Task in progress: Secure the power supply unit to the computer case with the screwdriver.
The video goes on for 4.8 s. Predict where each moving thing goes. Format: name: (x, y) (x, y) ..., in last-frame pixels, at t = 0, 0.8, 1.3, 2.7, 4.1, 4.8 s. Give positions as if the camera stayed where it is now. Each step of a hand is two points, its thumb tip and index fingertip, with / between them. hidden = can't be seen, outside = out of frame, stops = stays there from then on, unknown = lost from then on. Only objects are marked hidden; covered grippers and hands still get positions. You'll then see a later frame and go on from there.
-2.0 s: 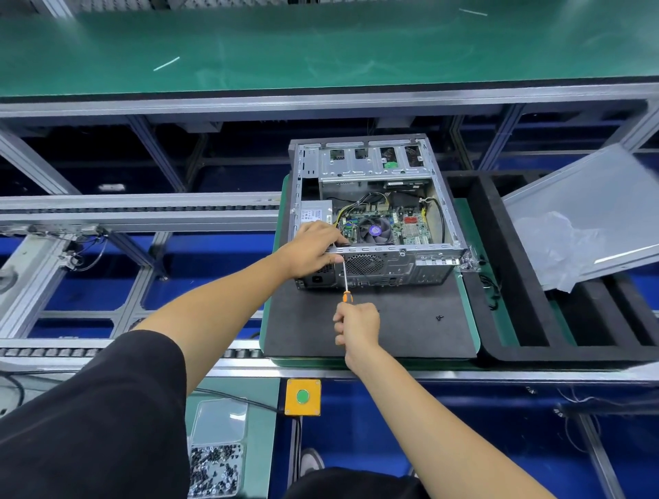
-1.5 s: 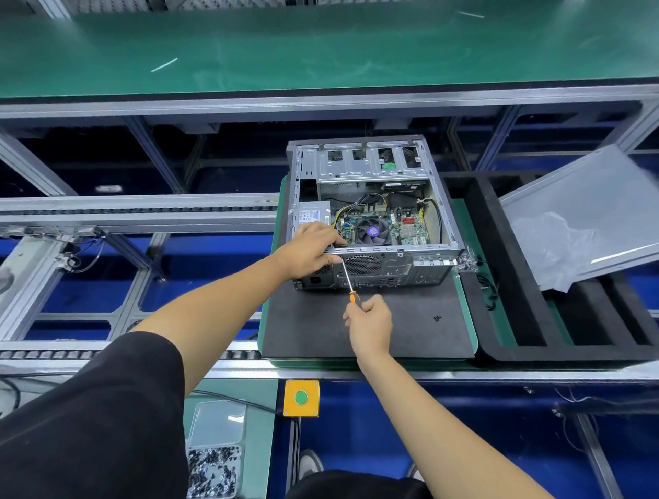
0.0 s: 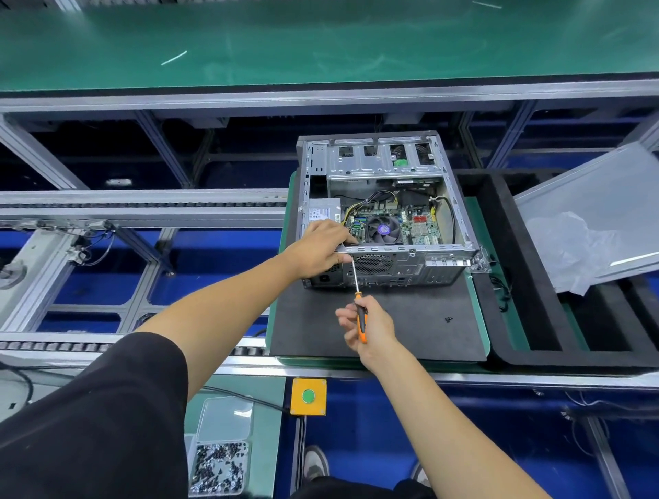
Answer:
left hand: (351, 256)/(353, 241) (351, 257)/(353, 240) (351, 257)/(354, 241) (351, 256)/(353, 240) (351, 252)/(352, 244) (356, 238)/(349, 251)

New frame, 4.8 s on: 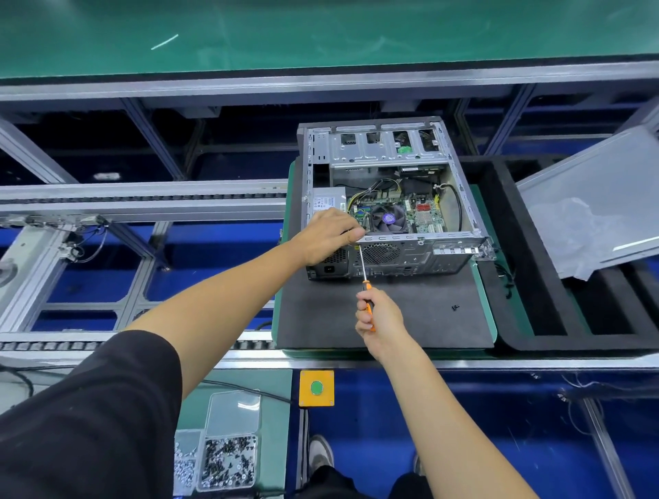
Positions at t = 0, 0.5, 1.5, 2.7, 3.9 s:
orange and black screwdriver: (367, 285) (462, 322) (494, 323) (396, 315) (367, 304)
small black screw: (454, 309) (454, 309) hidden (371, 288) (360, 273)
left hand: (364, 227)/(355, 241) (424, 311)/(421, 300) (448, 289)/(446, 291) (370, 280)/(362, 285) (359, 270)/(348, 270)
right hand: (358, 298)/(364, 298) (461, 341)/(468, 340) (499, 337)/(504, 340) (400, 327)/(408, 328) (367, 315)/(371, 318)

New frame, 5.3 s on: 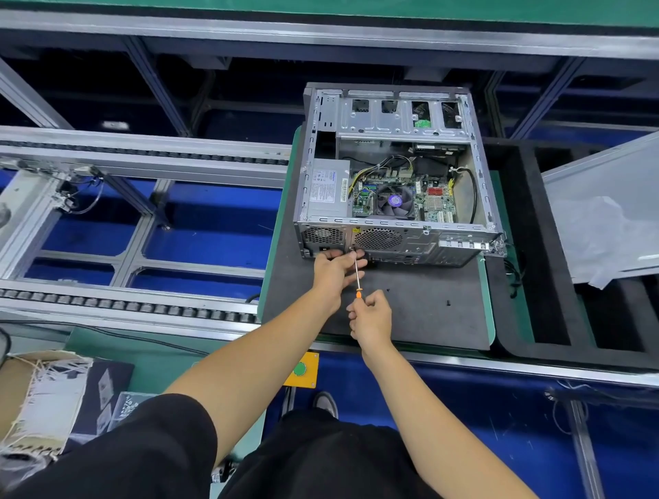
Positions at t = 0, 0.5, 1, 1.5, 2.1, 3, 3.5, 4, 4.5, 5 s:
left hand: (352, 256)/(341, 254) (353, 261)/(337, 260) (354, 255)/(341, 253) (353, 253)/(340, 251) (332, 242)/(331, 243) (379, 226)/(350, 225) stops
right hand: (359, 303)/(363, 308) (356, 309)/(360, 315) (356, 302)/(361, 308) (353, 302)/(358, 307) (352, 300)/(354, 304) (359, 297)/(354, 303) (351, 305)/(349, 307) (352, 304)/(348, 307) (356, 298)/(353, 304) (367, 300)/(371, 308)

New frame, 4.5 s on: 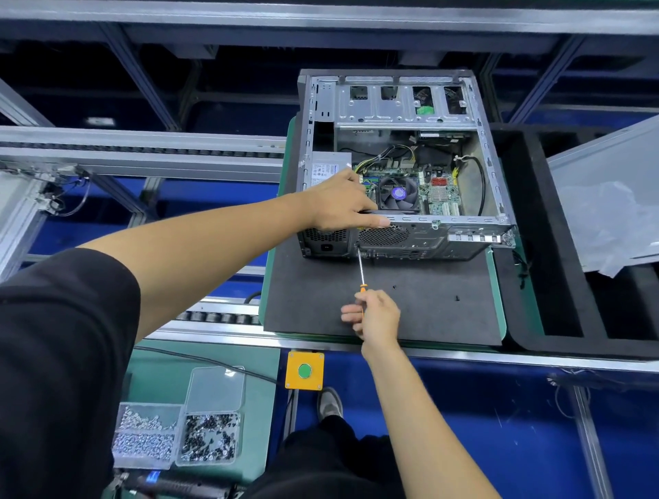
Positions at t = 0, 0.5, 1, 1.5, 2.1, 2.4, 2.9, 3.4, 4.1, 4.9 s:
right hand: (362, 296)/(359, 304) (374, 299)/(378, 307) (361, 301)/(372, 305) (366, 293)/(361, 301) (357, 299)/(363, 302) (365, 295)/(377, 303) (363, 292)/(361, 289) (356, 295)/(359, 297) (346, 300)/(354, 304) (364, 295)/(373, 304)

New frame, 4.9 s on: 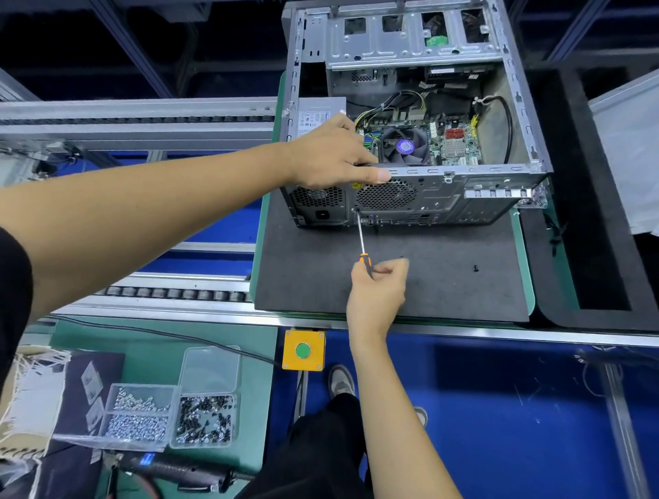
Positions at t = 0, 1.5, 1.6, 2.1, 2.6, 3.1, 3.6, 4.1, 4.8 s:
orange and black screwdriver: (364, 258) (361, 259) (355, 258) (366, 259) (362, 258) (355, 259) (400, 277) (494, 280) (472, 278)
small black screw: (476, 268) (476, 268) (476, 268) (476, 268) (476, 268) (476, 268) (476, 268) (461, 252) (438, 230)
left hand: (388, 170)/(347, 169) (387, 167)/(346, 168) (385, 168)/(345, 168) (392, 186)/(355, 182) (393, 182)/(349, 177) (393, 182)/(349, 178) (399, 200)/(393, 168) (476, 271)/(477, 257) (435, 234)/(441, 232)
right hand: (365, 266)/(374, 276) (356, 270)/(372, 270) (348, 273)/(359, 279) (364, 268)/(376, 271) (356, 263)/(360, 258) (342, 271)/(354, 276) (397, 292)/(401, 299) (495, 287)/(500, 299) (476, 290)/(492, 298)

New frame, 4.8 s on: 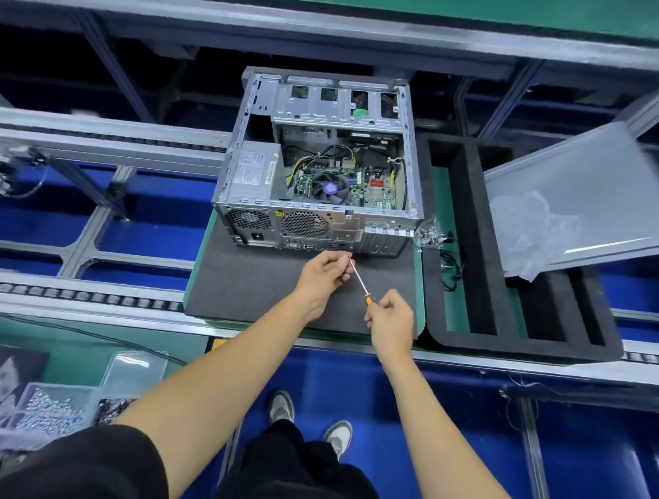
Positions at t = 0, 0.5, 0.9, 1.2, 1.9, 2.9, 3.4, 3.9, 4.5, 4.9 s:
orange and black screwdriver: (369, 298) (353, 292) (342, 290) (336, 284) (329, 282) (325, 281) (323, 281) (323, 282) (323, 280) (324, 276)
small black screw: (349, 258) (330, 259) (331, 252) (329, 242) stops
left hand: (346, 262)/(351, 260) (326, 257)/(332, 258) (332, 247)/(336, 251) (329, 239)/(335, 248) (325, 239)/(332, 249) (333, 258)/(331, 259) (320, 256)/(313, 251) (321, 279)/(333, 303) (323, 281)/(327, 304) (324, 277)/(330, 297)
right hand: (372, 309)/(380, 315) (359, 300)/(371, 305) (342, 299)/(349, 306) (337, 295)/(342, 300) (330, 294)/(331, 299) (322, 288)/(326, 294) (322, 289)/(328, 298) (330, 250)/(350, 240) (327, 221)/(326, 198) (326, 225)/(329, 219)

